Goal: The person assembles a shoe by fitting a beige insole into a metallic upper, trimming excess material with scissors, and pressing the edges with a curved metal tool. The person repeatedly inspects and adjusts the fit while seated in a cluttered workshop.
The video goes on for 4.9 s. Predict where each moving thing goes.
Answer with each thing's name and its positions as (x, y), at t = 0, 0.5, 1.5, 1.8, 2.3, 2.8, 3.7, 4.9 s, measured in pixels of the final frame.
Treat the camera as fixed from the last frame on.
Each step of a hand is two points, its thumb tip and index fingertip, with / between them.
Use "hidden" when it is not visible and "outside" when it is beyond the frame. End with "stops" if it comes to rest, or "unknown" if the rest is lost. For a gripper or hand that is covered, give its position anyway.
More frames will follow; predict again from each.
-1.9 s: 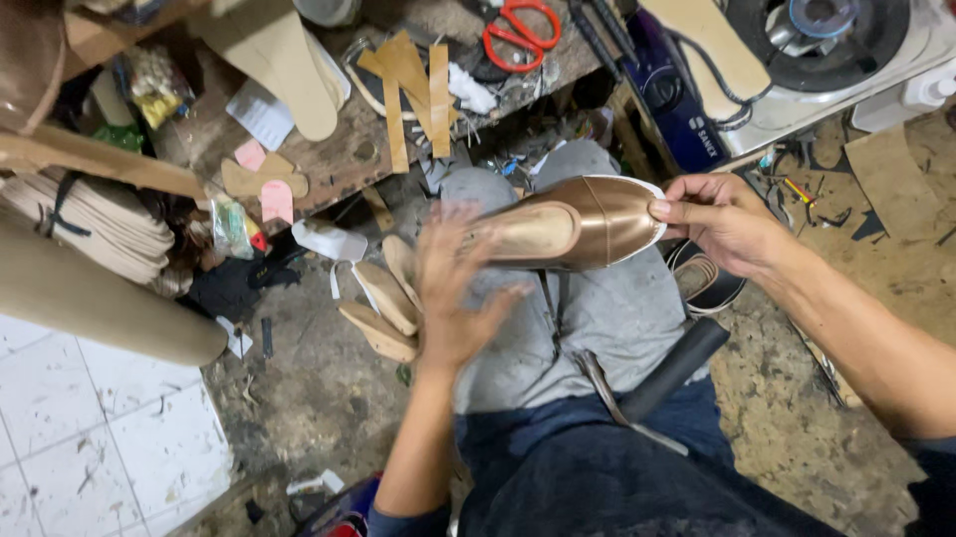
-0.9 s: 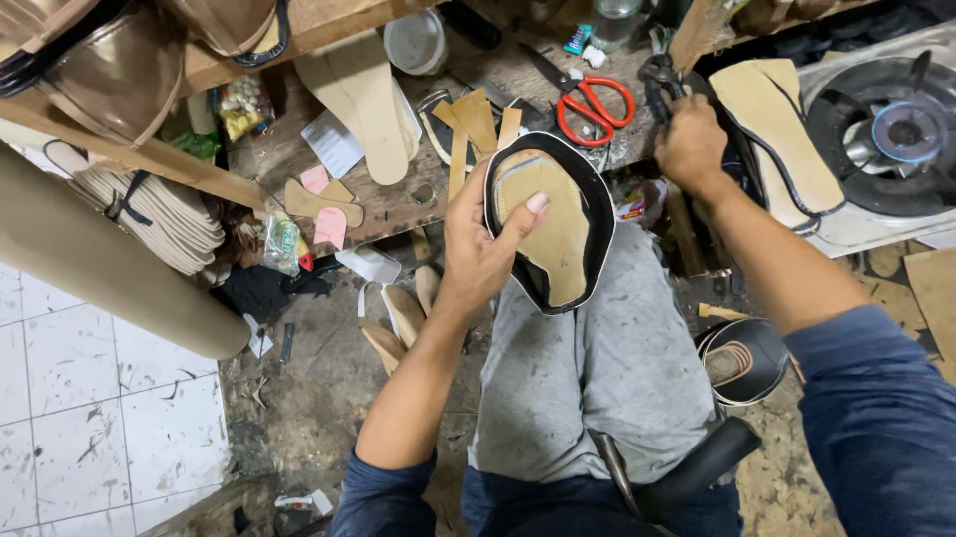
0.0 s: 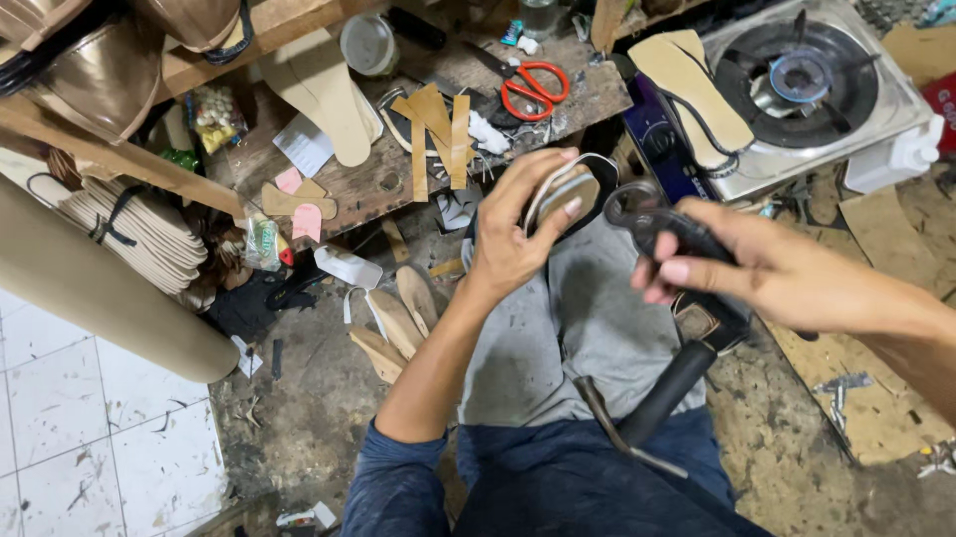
bronze shoe upper on a wooden last: (556, 201) (574, 255) (580, 193) (554, 185) (560, 188) (550, 198) (538, 199) (554, 217)
dark metal pincers: (672, 239) (703, 316) (639, 182) (586, 175) (626, 192) (609, 191) (564, 187) (582, 199)
left hand: (573, 204)/(567, 158) (614, 286)/(636, 243) (575, 194)/(590, 135) (554, 174)/(565, 114) (564, 176)/(562, 133) (550, 180)/(547, 132) (539, 184)/(537, 134) (548, 205)/(550, 155)
right hand: (669, 269)/(669, 269) (683, 346)/(670, 323) (640, 219)/(666, 222) (582, 207)/(604, 181) (659, 251)/(658, 203) (607, 240)/(605, 215) (563, 224)/(586, 206) (586, 243)/(611, 223)

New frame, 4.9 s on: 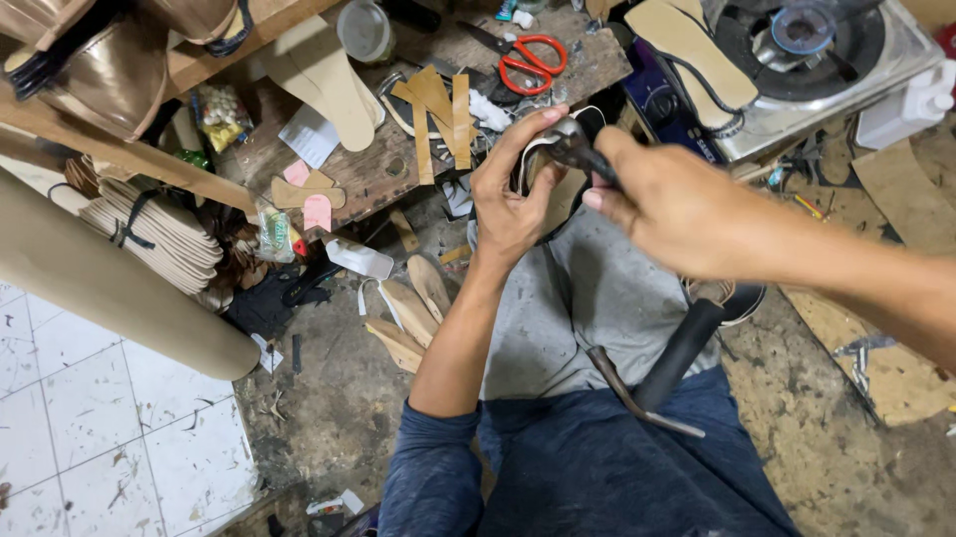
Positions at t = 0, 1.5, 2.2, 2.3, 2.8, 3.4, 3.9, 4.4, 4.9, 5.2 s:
bronze shoe upper on a wooden last: (559, 179) (551, 194) (560, 263) (564, 266) (572, 261) (573, 262) (573, 268) (574, 270) (572, 270) (558, 262)
dark metal pincers: (586, 157) (561, 190) (586, 413) stops
cobbler's hammer with black handle: (672, 362) (672, 362) (696, 405) (730, 378) (617, 182) (692, 209) (607, 214) (602, 214) (630, 280) (657, 368)
left hand: (553, 168)/(551, 115) (538, 154)/(554, 123) (539, 194)/(516, 155) (540, 203)/(518, 165) (556, 214)/(514, 154) (571, 226)/(564, 190) (565, 226)/(564, 184) (569, 225)/(564, 184) (567, 227)/(557, 192) (546, 226)/(541, 191)
right hand: (592, 200)/(616, 179) (569, 223)/(587, 207) (724, 426)/(699, 377) (761, 398)/(737, 355) (596, 209)/(608, 152) (609, 220)/(616, 195) (592, 233)/(599, 213) (592, 218)/(596, 199) (609, 289)/(614, 270) (645, 358)/(645, 325)

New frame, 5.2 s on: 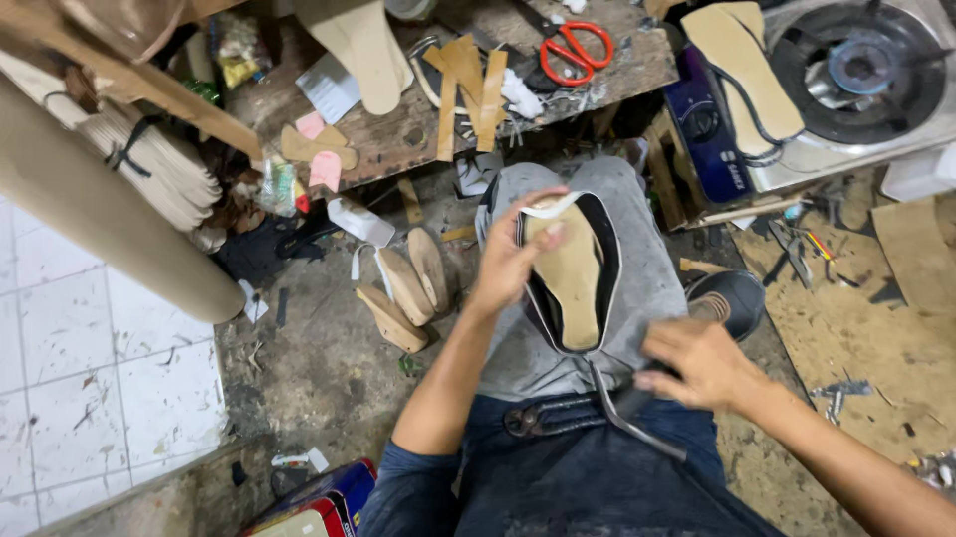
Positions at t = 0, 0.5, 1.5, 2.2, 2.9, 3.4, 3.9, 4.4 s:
bronze shoe upper on a wooden last: (569, 268) (616, 260) (584, 241) (583, 246) (589, 266) (588, 263) (589, 265) (580, 242)
cobbler's hammer with black handle: (645, 388) (652, 366) stops
left hand: (563, 230)/(564, 192) (607, 188)/(613, 135) (588, 197)/(578, 160) (582, 192)/(576, 162) (591, 216)/(585, 178) (589, 216)/(583, 176) (588, 224)/(583, 190) (577, 218)/(566, 174)
right hand: (636, 377)/(641, 343) (650, 323)/(616, 310) (586, 8)/outside (599, 134)/(603, 140) (600, 190)/(605, 196) (593, 190)/(599, 194) (638, 74)/(641, 77) (639, 45)/(630, 40)

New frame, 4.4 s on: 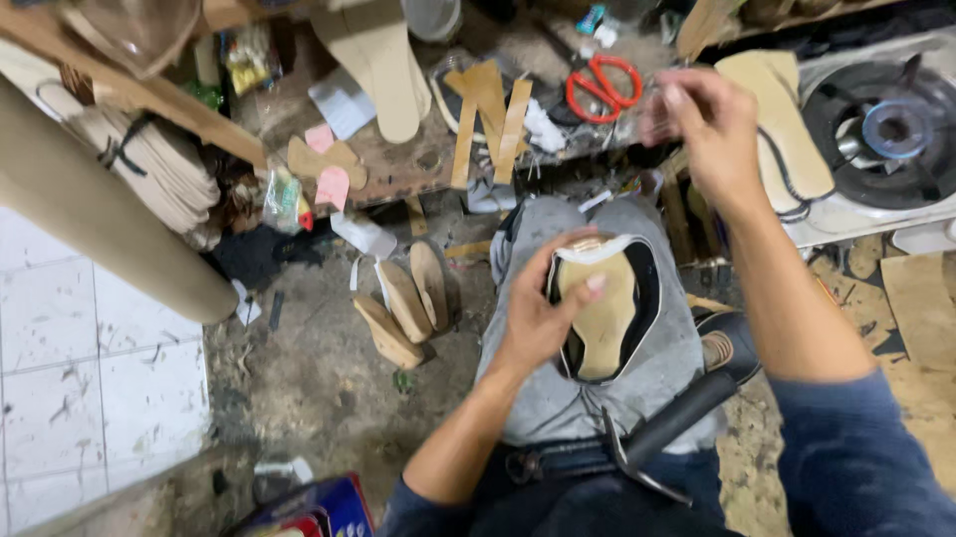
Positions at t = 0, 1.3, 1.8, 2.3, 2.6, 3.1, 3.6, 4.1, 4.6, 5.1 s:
bronze shoe upper on a wooden last: (602, 306) (642, 263) (640, 268) (647, 264) (675, 267) (612, 240) (588, 207) (620, 405) (624, 424) (621, 427)
right hand: (677, 97)/(666, 89) (691, 325)/(646, 285) (689, 327)/(648, 284) (705, 325)/(647, 297) (708, 339)/(658, 315) (667, 370)/(685, 298) (722, 322)/(706, 288) (683, 357)/(665, 336) (678, 396)/(693, 392) (686, 387)/(687, 385)

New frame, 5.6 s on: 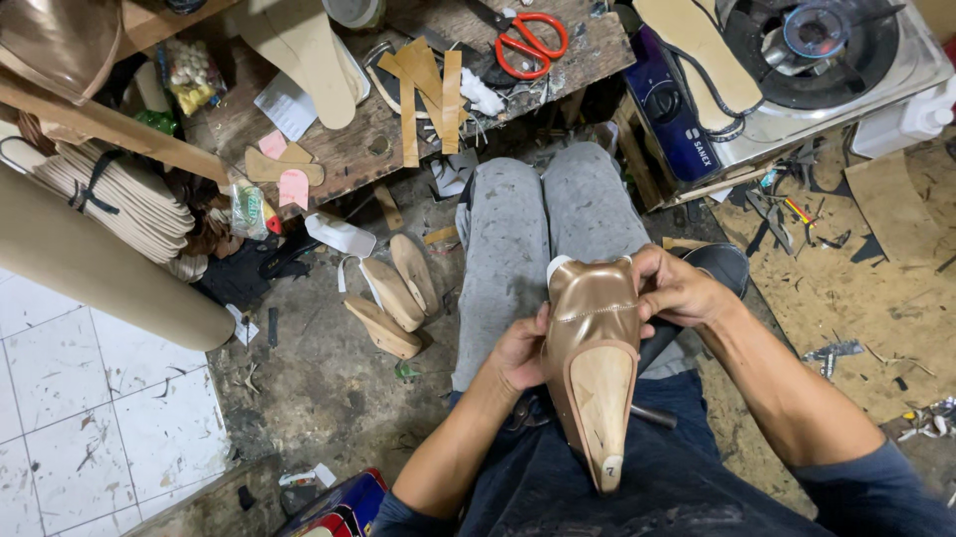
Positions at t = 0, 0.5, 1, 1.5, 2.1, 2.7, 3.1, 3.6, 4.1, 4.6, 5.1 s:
bronze shoe upper on a wooden last: (593, 361) (591, 343) (528, 175) (538, 204) (539, 203) (527, 208) (525, 214) (521, 207) (534, 206) (545, 207) (547, 207)
dark metal pincers: (530, 413) (530, 413) (530, 413) (530, 413) (537, 422) (550, 348) (601, 270) (589, 229) (671, 275) (700, 299) (678, 297)
cobbler's hammer with black handle: (653, 354) (653, 354) (643, 357) (631, 352) (640, 364) stops
left hand: (543, 309)/(608, 298) (542, 311)/(558, 309) (574, 205)/(555, 197) (586, 210)/(584, 184) (581, 198)/(577, 154) (562, 205)/(557, 161) (561, 219)/(566, 176) (556, 209)/(566, 162) (560, 205)/(570, 159) (588, 212)/(600, 164) (589, 211)/(604, 164)
right hand: (642, 313)/(632, 300) (626, 279)/(600, 249) (599, 363)/(616, 360) (569, 373)/(591, 364) (536, 416)/(530, 398) (538, 338)/(540, 331) (596, 260)/(587, 246) (578, 230)/(592, 223) (600, 300)/(610, 289) (603, 317)/(645, 296) (597, 314)/(623, 293)

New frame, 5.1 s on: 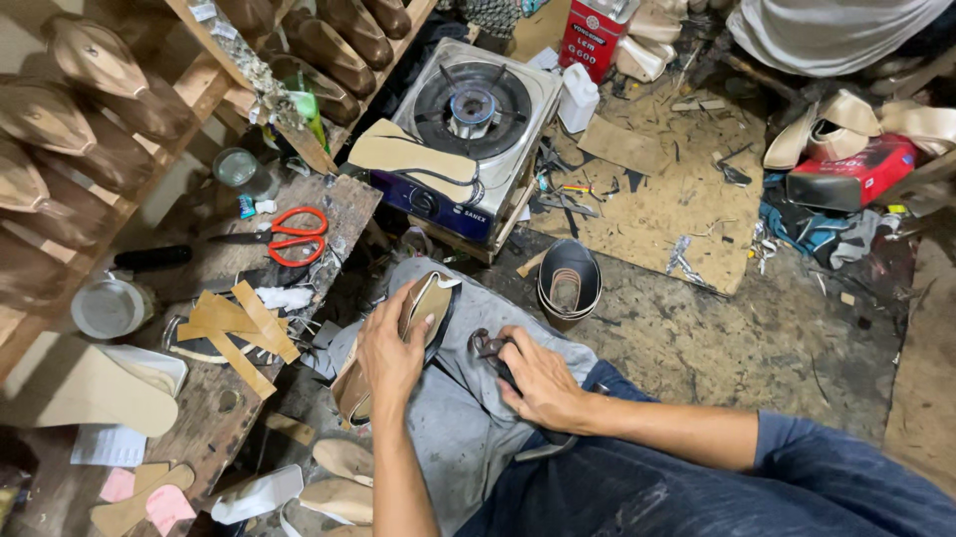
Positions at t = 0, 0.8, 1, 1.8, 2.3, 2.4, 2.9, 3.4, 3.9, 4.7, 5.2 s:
bronze shoe upper on a wooden last: (397, 343) (401, 328) (402, 328) (399, 338) (406, 329) (407, 328) (419, 306) (413, 307) (326, 348) (310, 364) (347, 312)
dark metal pincers: (502, 361) (504, 342) (504, 342) (497, 355) (503, 346) (504, 344) (518, 318) (518, 322) (384, 211) (279, 239) (286, 244)
left hand: (429, 320)/(410, 282) (433, 309)/(417, 272) (436, 308)/(420, 271) (446, 311)/(423, 278) (450, 300)/(426, 268) (450, 298)/(428, 266) (456, 272)/(453, 244) (462, 268)/(440, 234) (309, 350)/(257, 350) (287, 370)/(243, 375) (277, 364)/(267, 343)
right hand: (500, 385)/(502, 355) (499, 371)/(500, 341) (501, 370)/(501, 340) (501, 372)/(504, 340) (503, 362)/(508, 330) (504, 360)/(509, 328) (518, 334)/(523, 302) (517, 340)/(524, 309) (394, 239)/(393, 224) (292, 250)/(281, 232) (430, 351)/(400, 299)

